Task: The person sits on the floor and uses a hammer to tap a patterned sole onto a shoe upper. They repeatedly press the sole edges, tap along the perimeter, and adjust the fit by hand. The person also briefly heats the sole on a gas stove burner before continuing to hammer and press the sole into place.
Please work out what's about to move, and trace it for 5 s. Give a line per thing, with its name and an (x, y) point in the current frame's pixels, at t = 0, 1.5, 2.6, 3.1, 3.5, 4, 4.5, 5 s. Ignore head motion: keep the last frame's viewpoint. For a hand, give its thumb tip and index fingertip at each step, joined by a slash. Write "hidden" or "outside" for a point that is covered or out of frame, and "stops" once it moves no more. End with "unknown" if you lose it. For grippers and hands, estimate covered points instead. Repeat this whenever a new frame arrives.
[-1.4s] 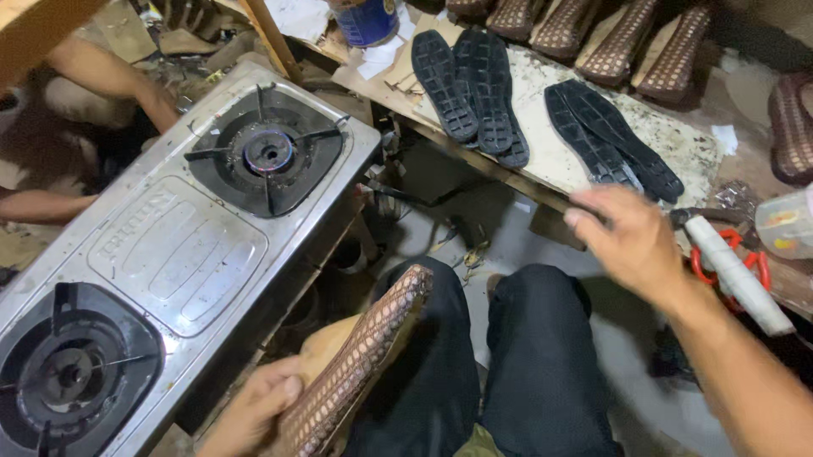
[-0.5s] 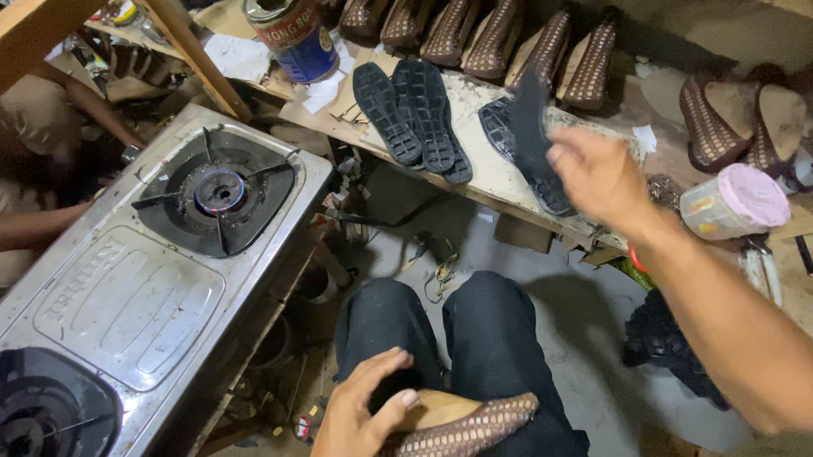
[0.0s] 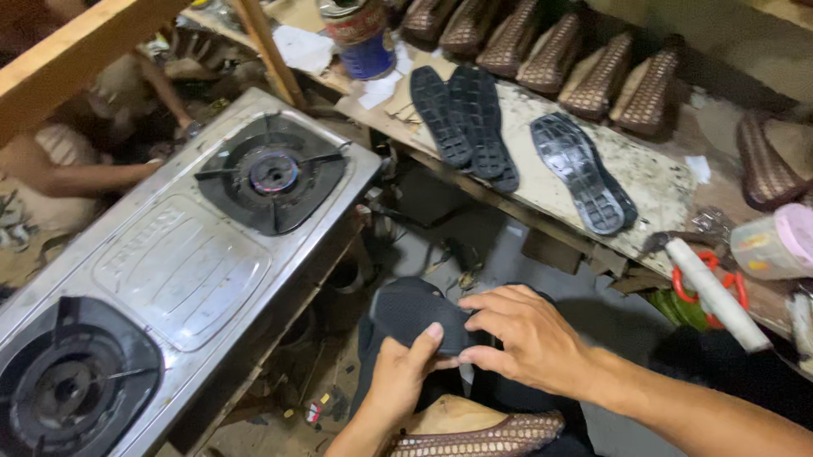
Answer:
brown woven shoe on a wooden last: (473, 432) (473, 432) (473, 432) (514, 434) (478, 431) (492, 439) (492, 444) outside
black rubber sole: (426, 322) (156, 158) (394, 148) (598, 421) outside outside outside outside
left hand: (436, 325)/(451, 321) (420, 308)/(432, 284) (502, 371)/(500, 342) (509, 413)/(496, 335) (448, 386)/(473, 359) (460, 406)/(486, 375) (474, 445)/(473, 388) outside/(456, 430)
right hand: (471, 358)/(474, 327) (197, 171)/(212, 163) (410, 198)/(414, 150) (605, 422)/(594, 403) outside outside outside outside

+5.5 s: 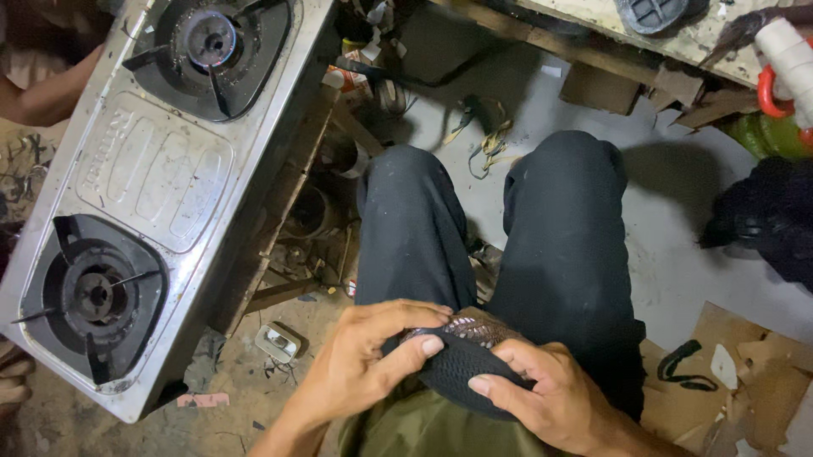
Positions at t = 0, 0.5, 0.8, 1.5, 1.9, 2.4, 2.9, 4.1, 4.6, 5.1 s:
brown woven shoe on a wooden last: (476, 335) (474, 333) (476, 332) (466, 343) (469, 345) (479, 331) (501, 265) (494, 269) (490, 305) (515, 300)
black rubber sole: (467, 371) (462, 369) (459, 372) (453, 379) (457, 383) (474, 377) (506, 311) (511, 292) (510, 325) (538, 345)
left hand: (436, 348)/(441, 325) (436, 362)/(445, 326) (441, 356)/(447, 333) (409, 356)/(410, 344) (435, 361)/(431, 336) (434, 355)/(427, 331) (480, 303)/(472, 267) (502, 237)/(493, 197) (516, 273)/(510, 244) (524, 314)/(510, 256)
right hand: (480, 387)/(490, 382) (474, 380)/(484, 375) (469, 381)/(482, 379) (495, 383)/(495, 377) (491, 383)/(497, 382) (522, 368)/(526, 319) (540, 288)/(549, 258) (529, 271)/(537, 253) (528, 298)/(537, 277) (529, 343)/(554, 320)

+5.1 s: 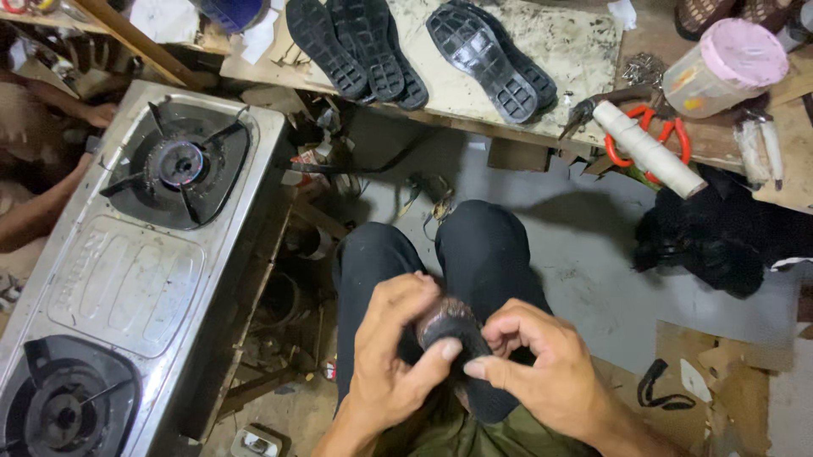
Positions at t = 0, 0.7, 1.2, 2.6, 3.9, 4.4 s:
brown woven shoe on a wooden last: (451, 333) (430, 362) (425, 379) (422, 401) (454, 402) (457, 409)
black rubber sole: (473, 366) (431, 379) (414, 402) (417, 434) (455, 424) (460, 425)
left hand: (452, 340)/(431, 295) (429, 386)/(410, 366) (416, 421)/(418, 379) (417, 445)/(396, 425) (451, 442)/(447, 380) (453, 453)/(453, 400)
right hand: (472, 368)/(487, 344) (449, 394)/(461, 374) (440, 413)/(456, 399) (444, 425)/(467, 409) (471, 429)/(475, 401) (466, 433)/(474, 407)

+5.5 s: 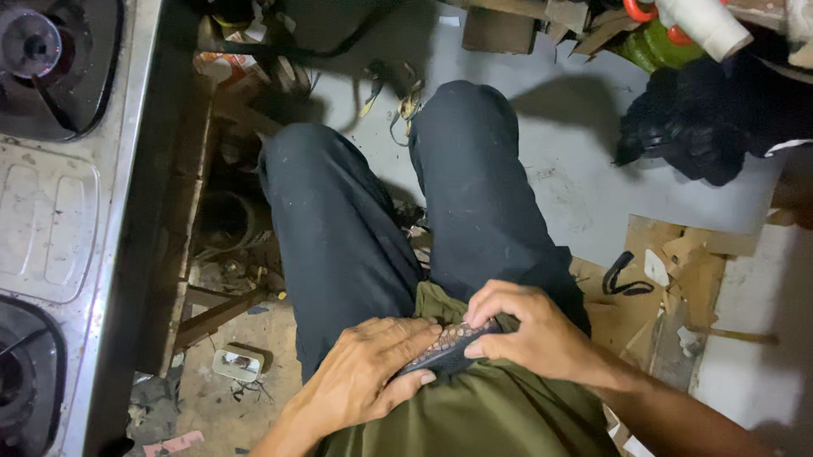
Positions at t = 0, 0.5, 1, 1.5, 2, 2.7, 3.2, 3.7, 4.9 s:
brown woven shoe on a wooden last: (450, 336) (436, 349) (443, 348) (422, 324) (409, 275) (411, 292) (402, 301) (399, 287) (438, 284)
black rubber sole: (447, 359) (430, 366) (439, 361) (430, 348) (408, 328) (380, 303) (373, 312) (409, 282) (470, 285)
metal hammer tool with white wrapped handle: (701, 19) (701, 19) (701, 19) (701, 19) (701, 19) (701, 19) (701, 19) outside (524, 231)
left hand: (427, 380)/(434, 334) (430, 383)/(437, 333) (431, 387)/(437, 342) (403, 356)/(405, 307) (363, 257)/(279, 142) (279, 242)/(341, 195) (332, 220)/(350, 215) (333, 187)/(367, 168) (443, 193)/(435, 182)
right hand: (473, 353)/(477, 331) (453, 364)/(460, 348) (454, 366)/(466, 345) (475, 326)/(455, 282) (442, 317)/(437, 252) (455, 320)/(461, 274) (553, 123)/(573, 69) (672, 5)/outside (497, 245)/(505, 272)

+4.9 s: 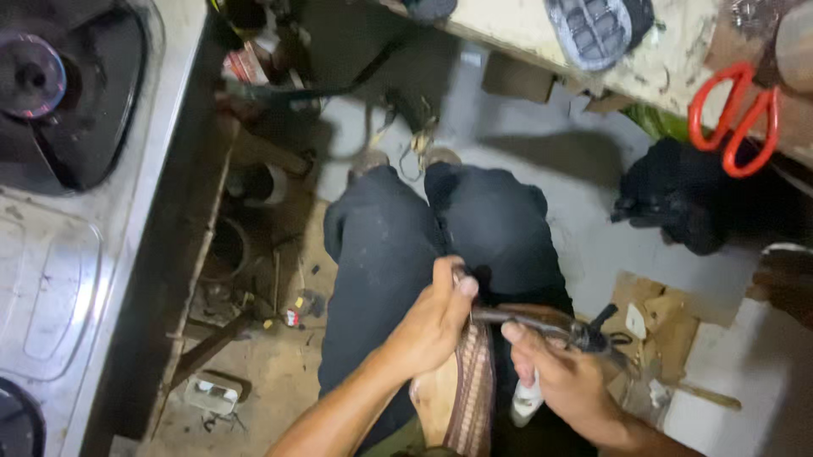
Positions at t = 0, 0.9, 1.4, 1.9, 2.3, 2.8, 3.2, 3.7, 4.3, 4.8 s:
brown woven shoe on a wooden last: (460, 374) (466, 359) (481, 359) outside outside outside outside (532, 401) (450, 312) (448, 315)
black rubber sole: (493, 381) (490, 366) hidden hidden hidden hidden hidden hidden (480, 314) (477, 313)
metal hammer tool with white wrapped handle: (553, 336) (553, 320) (605, 385) outside outside outside outside (675, 417) outside (567, 409)
left hand: (474, 284)/(459, 260) (501, 349)/(446, 262) (513, 391)/(491, 287) outside/(528, 430) outside outside/(533, 423) outside/(539, 394) outside (438, 302)/(469, 308) (442, 315)/(471, 324)
right hand: (516, 333)/(521, 359) (511, 314)/(502, 314) (548, 376)/(546, 337) outside/(546, 423) outside outside/(586, 452) outside/(576, 441) (643, 403)/(618, 347) (526, 449)/(530, 420) (518, 399)/(514, 369)

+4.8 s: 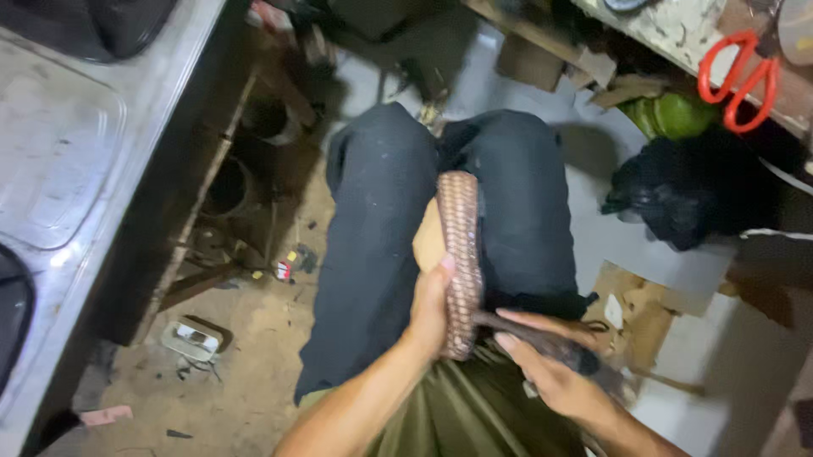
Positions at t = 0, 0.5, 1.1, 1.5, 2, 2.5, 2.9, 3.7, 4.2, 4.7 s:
brown woven shoe on a wooden last: (452, 260) (447, 271) (448, 282) (446, 306) (444, 307) (443, 307) (451, 290) (468, 278) (463, 339) (498, 342)
black rubber sole: (480, 260) (475, 266) (474, 285) (476, 314) (473, 313) (478, 313) (482, 290) (510, 279) (506, 346) (556, 356)
metal hammer tool with white wrapped handle: (559, 353) (549, 301) (542, 264) (557, 308) (551, 318) (574, 293) (572, 283) (593, 318) (620, 363) (613, 379)
left hand: (448, 258)/(473, 273) (433, 268)/(470, 289) (435, 282)/(483, 301) (458, 242)/(456, 211) (461, 245)/(454, 229) (456, 249)/(464, 232) (468, 255)/(462, 235) (486, 311)/(482, 248) (482, 383)/(474, 325) (383, 349)/(395, 330)
right hand: (514, 341)/(511, 316) (504, 294)/(505, 317) (501, 257)/(513, 302) (525, 310)/(500, 297) (502, 311)/(493, 289) (527, 295)/(503, 273) (518, 281)/(514, 264) (540, 325)/(523, 289) (554, 384)/(535, 347) (518, 395)/(554, 300)

